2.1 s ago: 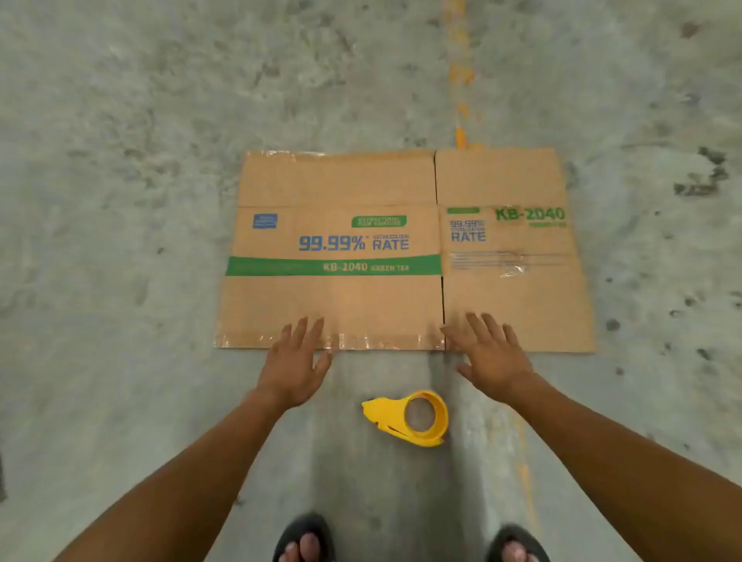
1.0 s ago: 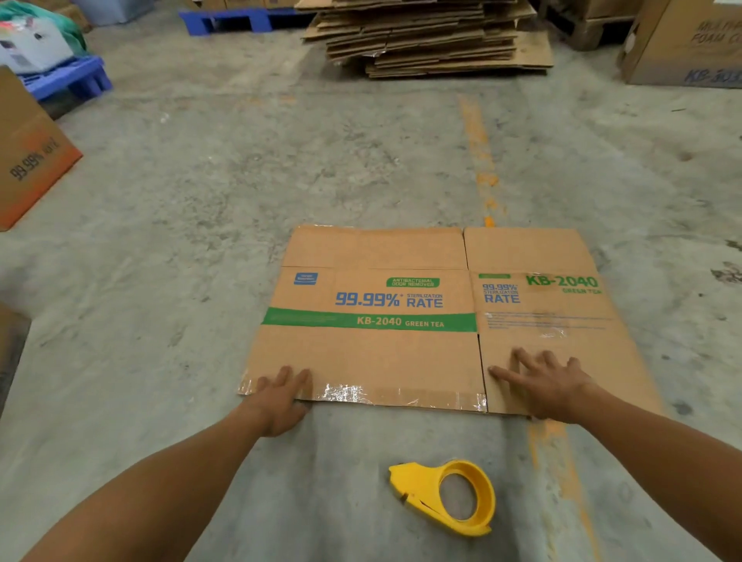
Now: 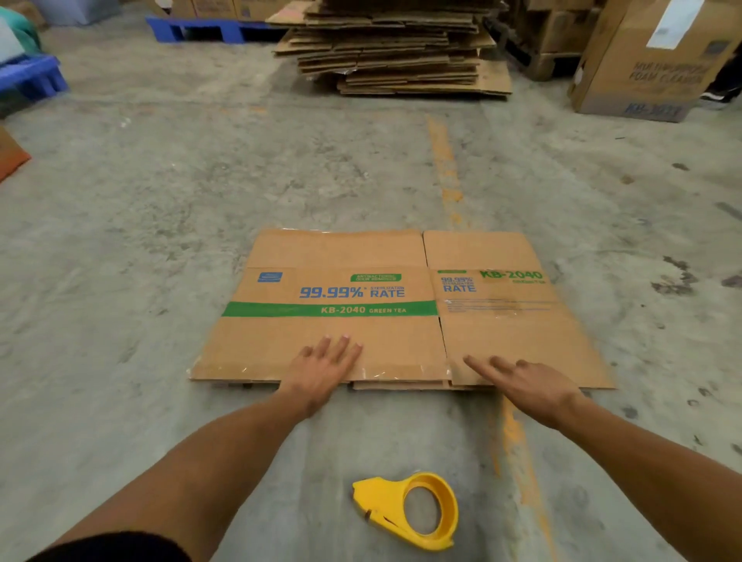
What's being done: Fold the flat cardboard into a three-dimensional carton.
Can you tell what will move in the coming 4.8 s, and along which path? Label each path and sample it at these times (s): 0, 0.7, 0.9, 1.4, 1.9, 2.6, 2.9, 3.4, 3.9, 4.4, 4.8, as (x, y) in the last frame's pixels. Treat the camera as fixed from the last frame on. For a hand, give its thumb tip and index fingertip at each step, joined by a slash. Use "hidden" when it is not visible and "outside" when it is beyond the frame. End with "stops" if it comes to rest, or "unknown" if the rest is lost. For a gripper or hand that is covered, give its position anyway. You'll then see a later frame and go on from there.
cardboard carton with green stripe: (400, 308) (399, 284) (397, 263) (406, 261) (432, 241) (430, 222) (439, 253) (431, 265) (435, 264) (428, 265) (416, 274)
left hand: (322, 385)/(357, 336) (299, 275)/(298, 263) (275, 240)/(212, 214) (249, 227)/(191, 212) (268, 164)/(193, 117) (227, 64)/(265, 32) (228, 88)/(265, 80) (261, 95)/(236, 96) (281, 108)/(247, 86) (396, 182)/(369, 178) (337, 261)/(343, 213)
right hand: (524, 383)/(465, 347) (498, 340)/(462, 303) (474, 290)/(465, 276) (485, 248)/(478, 230) (544, 211)/(517, 167) (686, 60)/(683, 15) (633, 113)/(630, 83) (618, 131)/(608, 102) (601, 124)/(615, 43) (539, 91)/(571, 66) (507, 255)/(505, 228)

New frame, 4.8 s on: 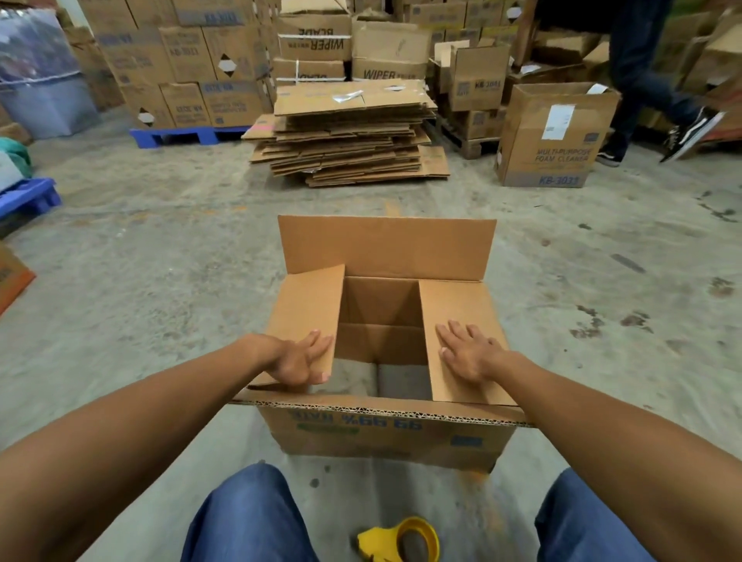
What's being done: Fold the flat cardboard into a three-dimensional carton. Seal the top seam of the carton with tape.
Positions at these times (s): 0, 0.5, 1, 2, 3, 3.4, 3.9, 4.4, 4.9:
cardboard carton with green stripe: (385, 359) (395, 364) (391, 378) (399, 368) (409, 368) (415, 380) (415, 375) (400, 394) (404, 391)
yellow tape dispenser with tape roll: (400, 542) (400, 542) (400, 542) (400, 542) (386, 543) (391, 538) (371, 513) (404, 353) (426, 347)
left hand: (330, 373)/(329, 333) (324, 380)/(332, 357) (334, 379)/(334, 360) (336, 352)/(320, 325) (343, 339)/(324, 322) (343, 354)/(331, 330) (338, 359)/(332, 332) (343, 333)/(344, 329) (396, 310)/(406, 332)
right hand: (440, 349)/(439, 326) (427, 252)/(429, 243) (417, 317)/(432, 323) (457, 334)/(458, 310) outside/(378, 537) outside/(369, 526) (351, 510)/(333, 492) (404, 306)/(385, 298) (437, 303)/(409, 288)

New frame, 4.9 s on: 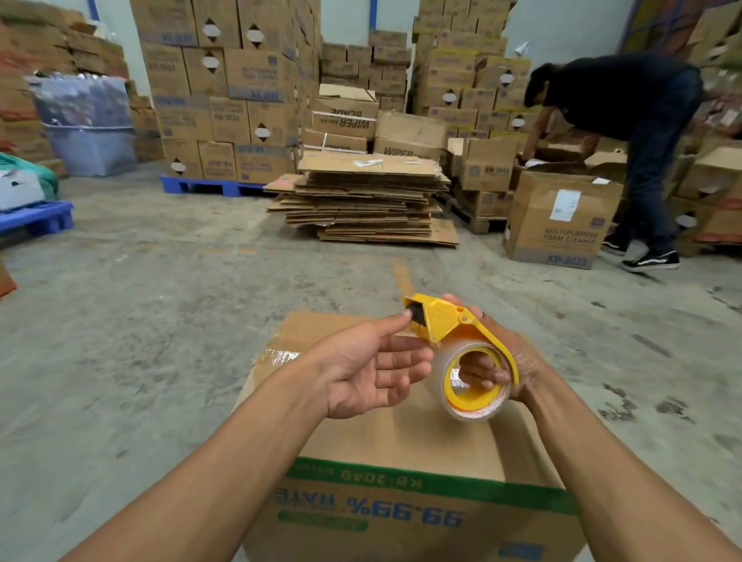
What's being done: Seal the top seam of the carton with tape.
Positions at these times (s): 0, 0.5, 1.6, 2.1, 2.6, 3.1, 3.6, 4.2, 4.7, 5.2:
cardboard carton with green stripe: (406, 446) (406, 446) (406, 446) (406, 446) (406, 446) (418, 443) (429, 451) (437, 455) (424, 448) (431, 447)
yellow tape dispenser with tape roll: (464, 353) (458, 387) (371, 352) (370, 353) (369, 356) (369, 352) (373, 353) (454, 369) (482, 375) (526, 371)
left hand: (418, 318)/(428, 350) (358, 379)/(364, 382) (256, 340)/(257, 353) (262, 361)/(264, 364) (224, 347)/(215, 336) (289, 370)/(276, 341) (316, 376)/(311, 345) (352, 384)/(344, 347) (387, 385)/(382, 350) (409, 383)/(404, 342)
right hand: (474, 309)/(434, 298) (451, 343)/(421, 338) (343, 338)/(333, 326) (344, 339)/(334, 328) (343, 342)/(333, 331) (339, 341)/(330, 332) (358, 354)/(333, 336) (427, 353)/(408, 348) (456, 356)/(432, 351) (497, 360)/(472, 353)

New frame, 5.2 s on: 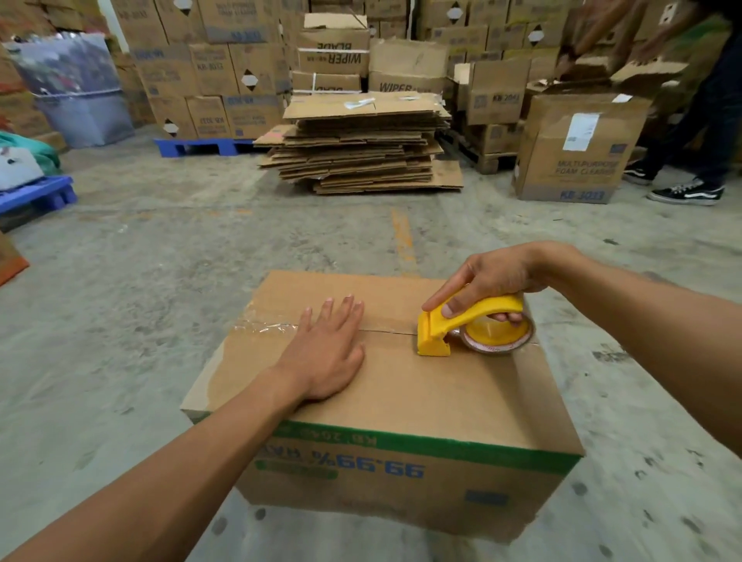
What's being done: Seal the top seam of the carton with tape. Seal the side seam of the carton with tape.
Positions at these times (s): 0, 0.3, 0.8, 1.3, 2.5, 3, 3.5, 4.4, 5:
cardboard carton with green stripe: (388, 400) (375, 392) (361, 387) (366, 380) (364, 379) (364, 374) (374, 379) (386, 376) (386, 376)
yellow tape dispenser with tape roll: (477, 323) (475, 325) (608, 336) (621, 344) hidden (698, 453) (630, 346) (638, 358) (650, 411)
left hand: (363, 339)/(361, 299) (413, 343)/(413, 306) (443, 349)/(437, 310) (568, 376)/(533, 321) (573, 379)/(541, 326) (572, 378)/(560, 337) (570, 373)/(558, 369) (582, 317)/(584, 343) (443, 307)/(445, 316)
right hand: (447, 313)/(425, 307) (448, 314)/(426, 309) (580, 322)/(550, 313) (604, 325)/(567, 313) unknown

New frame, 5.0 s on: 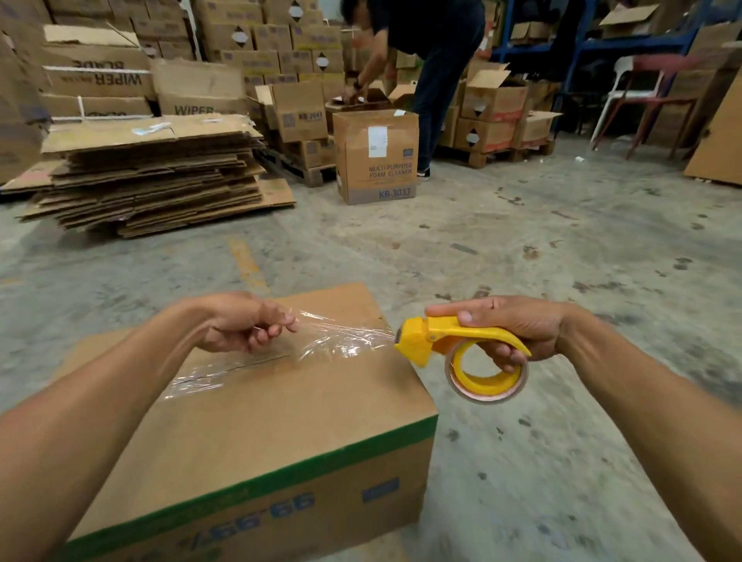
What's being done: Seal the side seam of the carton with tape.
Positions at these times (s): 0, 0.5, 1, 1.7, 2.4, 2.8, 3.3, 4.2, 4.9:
cardboard carton with green stripe: (249, 435) (249, 435) (249, 435) (249, 435) (251, 430) (242, 429) (235, 438) (230, 459) (233, 455)
yellow tape dispenser with tape roll: (466, 355) (407, 315) (375, 320) (375, 324) (397, 376) (405, 367) (442, 446) (473, 544) outside
left hand: (290, 325)/(294, 333) (350, 261)/(351, 268) (345, 269)/(348, 277) (350, 266)/(355, 269) (362, 284)/(362, 269) (370, 322)/(390, 306) (370, 330)/(389, 309) (388, 374)/(413, 350) (437, 440)/(454, 398)
right hand: (457, 318)/(427, 310) (386, 277)/(384, 267) (355, 284)/(361, 271) (358, 285)/(361, 274) (375, 333)/(383, 317) (384, 329)/(380, 345) (417, 389)/(415, 375) (464, 482)/(454, 449) outside

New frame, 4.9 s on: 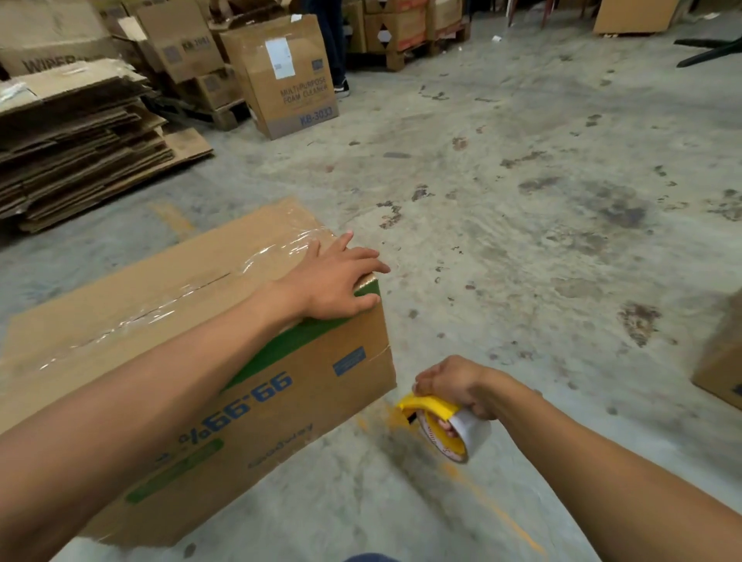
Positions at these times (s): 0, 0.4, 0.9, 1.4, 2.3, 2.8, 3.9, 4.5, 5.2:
cardboard carton with green stripe: (209, 365) (198, 364) (232, 342) (314, 295) (317, 288) stops
yellow tape dispenser with tape roll: (443, 423) (426, 430) (386, 442) (415, 365) (463, 285) (344, 309) (211, 285) stops
left hand: (380, 298)/(389, 264) (311, 333)/(304, 262) (112, 424)/(108, 354) (301, 316)/(295, 281) (391, 283)/(395, 292) (161, 275)/(169, 283) (145, 253)/(148, 260) (143, 254)/(150, 261) (137, 259)/(146, 265)
right hand: (416, 387)/(417, 391) (396, 398)/(397, 397) (348, 417)/(346, 405) (389, 340)/(370, 330) (476, 228)/(417, 229) (312, 277)/(290, 262) (157, 261)/(171, 245) stops

